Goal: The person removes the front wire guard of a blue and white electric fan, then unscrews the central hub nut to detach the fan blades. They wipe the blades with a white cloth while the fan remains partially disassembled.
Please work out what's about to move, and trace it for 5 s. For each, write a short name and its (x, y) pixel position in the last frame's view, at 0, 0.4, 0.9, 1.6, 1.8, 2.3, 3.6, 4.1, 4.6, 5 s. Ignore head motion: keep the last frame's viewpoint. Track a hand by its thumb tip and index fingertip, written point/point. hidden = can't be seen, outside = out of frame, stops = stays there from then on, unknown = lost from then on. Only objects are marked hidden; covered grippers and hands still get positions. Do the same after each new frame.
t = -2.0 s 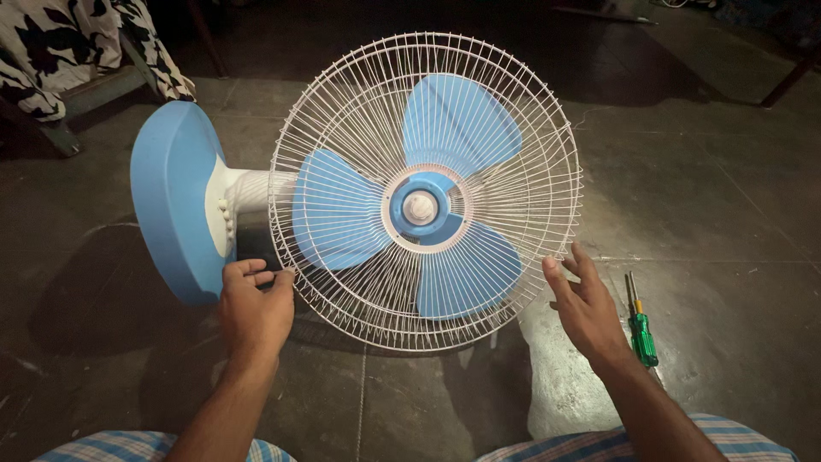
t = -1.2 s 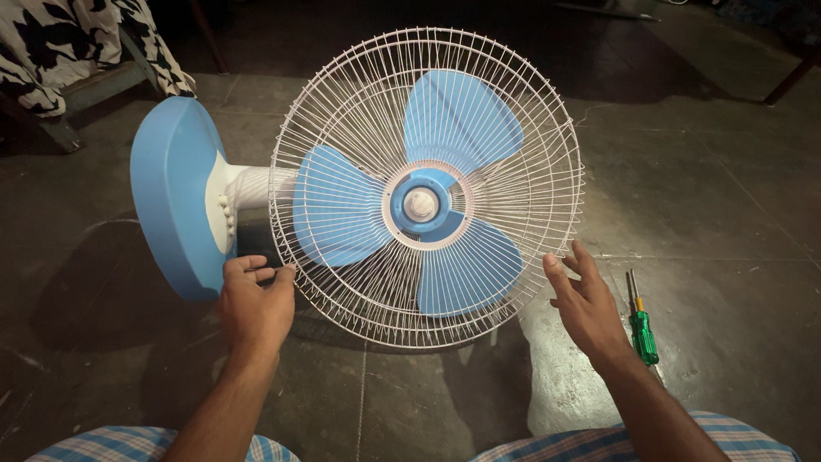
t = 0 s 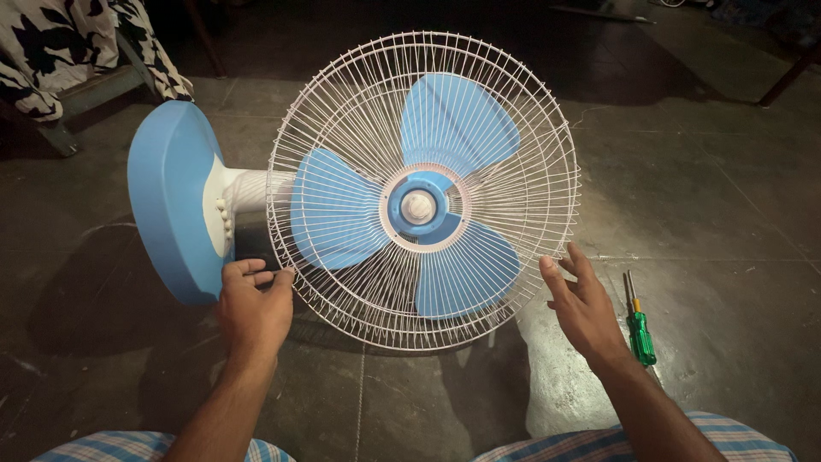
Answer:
left hand: (288, 272)/(259, 267) (288, 271)/(259, 266) (290, 273)/(258, 268) (404, 317)/(371, 292) (463, 331)/(424, 297) (413, 286)/(349, 245) (353, 257)/(276, 227) (349, 255)/(300, 225) (346, 258)/(305, 234) (345, 272)/(311, 248)
right hand: (547, 263)/(572, 247) (546, 263)/(572, 246) (547, 262)/(572, 246) (579, 258)/(600, 242) (606, 253)/(623, 242) (602, 250)/(616, 239) (531, 227)/(571, 193) (533, 230)/(564, 194) (540, 237)/(571, 203) (543, 242)/(575, 205)

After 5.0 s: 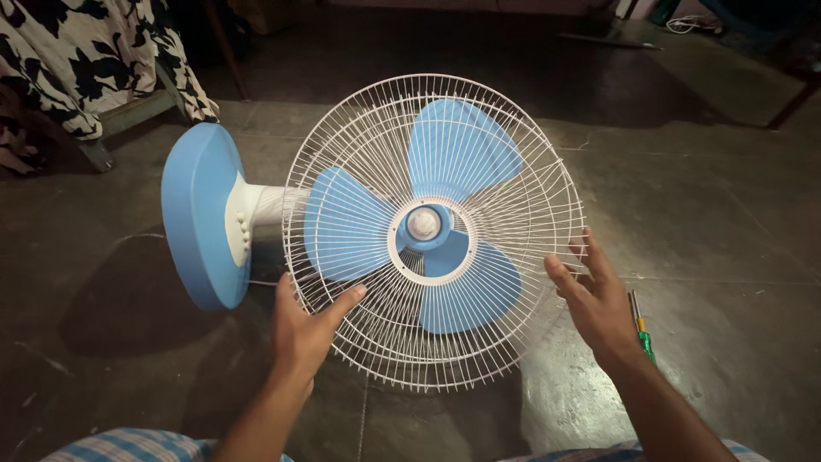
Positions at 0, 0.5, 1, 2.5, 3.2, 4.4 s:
white front wire guard: (432, 240) (429, 235) (433, 232) (438, 229) (435, 223) (449, 237)
left hand: (359, 289)/(327, 266) (347, 282)/(314, 255) (353, 292)/(299, 258) (370, 302)/(304, 256) (350, 289)/(291, 265) (294, 272)/(309, 311)
right hand: (552, 263)/(584, 226) (551, 264)/(591, 227) (550, 259)/(578, 229) (563, 261)/(578, 240) (555, 265)/(591, 241) (586, 263)/(579, 245)

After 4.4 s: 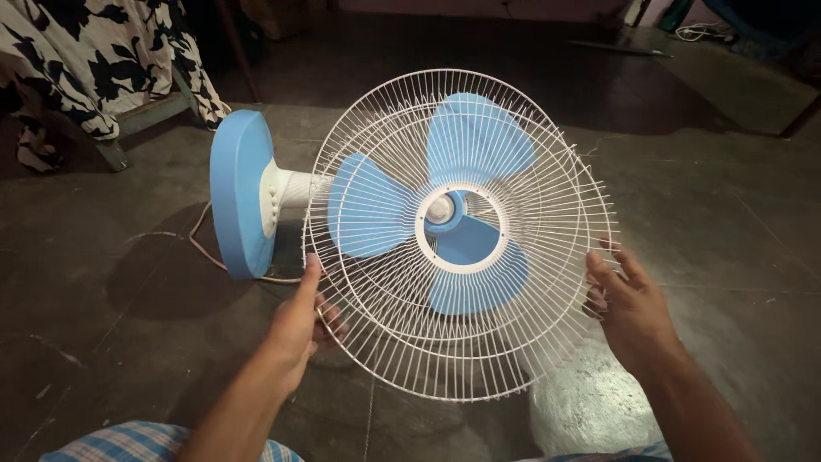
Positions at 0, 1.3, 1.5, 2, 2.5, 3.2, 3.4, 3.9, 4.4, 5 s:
white front wire guard: (462, 230) (443, 250) (449, 247) (470, 244) (482, 356) (449, 382) (440, 383) (418, 339) (392, 299) (382, 285)
left hand: (311, 263)/(324, 302) (260, 268)/(298, 283) (255, 262)/(301, 278) (209, 269)/(300, 260) (233, 283)/(302, 276) (238, 300)/(314, 317) (227, 308)/(309, 315) (200, 300)/(268, 280) (196, 301)/(244, 277) (217, 302)/(236, 269)
right hand: (596, 256)/(588, 239) (586, 298)/(592, 259) (598, 299)/(599, 255) (721, 285)/(620, 255) (707, 300)/(608, 276) (648, 300)/(569, 302) (633, 303)/(566, 302) (634, 283)/(574, 284) (556, 303)/(531, 297) (534, 317)/(537, 275)

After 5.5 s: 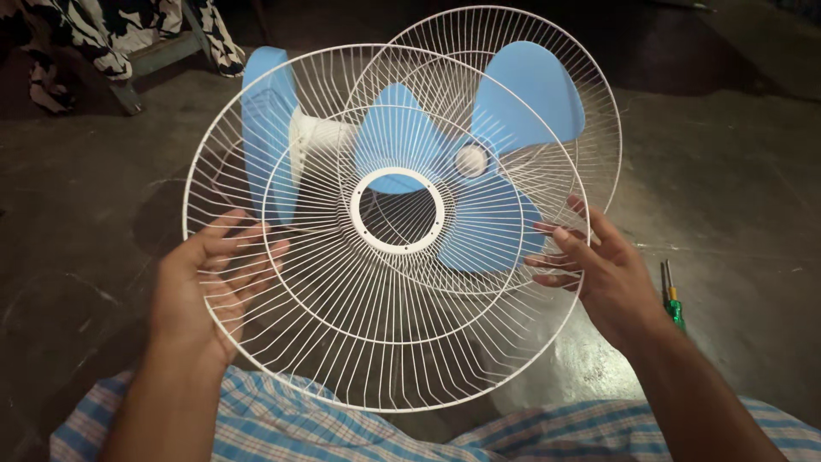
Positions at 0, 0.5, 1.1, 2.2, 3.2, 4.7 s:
white front wire guard: (396, 214) (330, 183) (214, 187) (58, 196) (67, 259) (109, 245)
left hand: (227, 239)/(239, 213) (114, 251)/(142, 213) outside outside outside outside
right hand: (565, 234)/(571, 199) (496, 193)/(507, 152) (348, 188)/(400, 128) (157, 230)/(231, 154) (145, 289)/(205, 228) (278, 339)/(295, 306)

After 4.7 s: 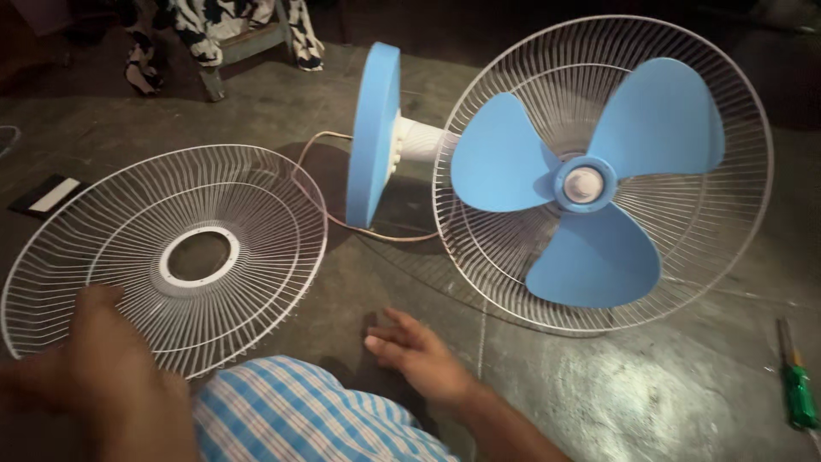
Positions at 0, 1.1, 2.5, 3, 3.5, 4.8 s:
blue and white fan body with rear guard: (552, 169) (525, 167) (537, 184) (509, 168) stops
blue three-blade fan rotor: (584, 184) (584, 184) (584, 184) (584, 184) (596, 190) (595, 197)
white hub nut: (582, 185) (582, 185) (582, 185) (582, 185) (600, 180) (596, 179)
left hand: (114, 303)/(3, 341) (418, 161)/(344, 130) (397, 178)/(360, 141) (571, 181)/(570, 135) (586, 184)/(583, 164) (522, 189)/(463, 166)
right hand: (375, 343)/(384, 312) (701, 274)/(722, 253) (687, 300)/(700, 303) (641, 202)/(663, 193) (588, 195)/(609, 188) (583, 203)/(604, 181)

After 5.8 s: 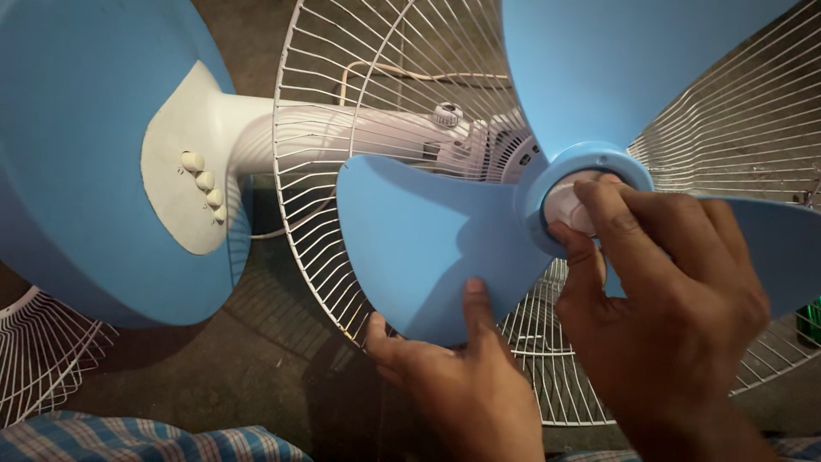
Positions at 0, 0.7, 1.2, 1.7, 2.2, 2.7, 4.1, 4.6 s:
left hand: (476, 286)/(373, 313) (458, 273)/(346, 302) (420, 239)/(319, 247) (378, 213)/(321, 207) (386, 230)/(336, 230) (396, 254)/(348, 256) (394, 257)/(351, 263) (398, 267)/(353, 273)
right hand: (576, 225)/(593, 182) (590, 241)/(593, 183) (581, 247)/(588, 185) (570, 228)/(587, 189) (571, 221)/(594, 194) (566, 229)/(601, 194) (597, 242)/(559, 203) (556, 235)/(599, 208)

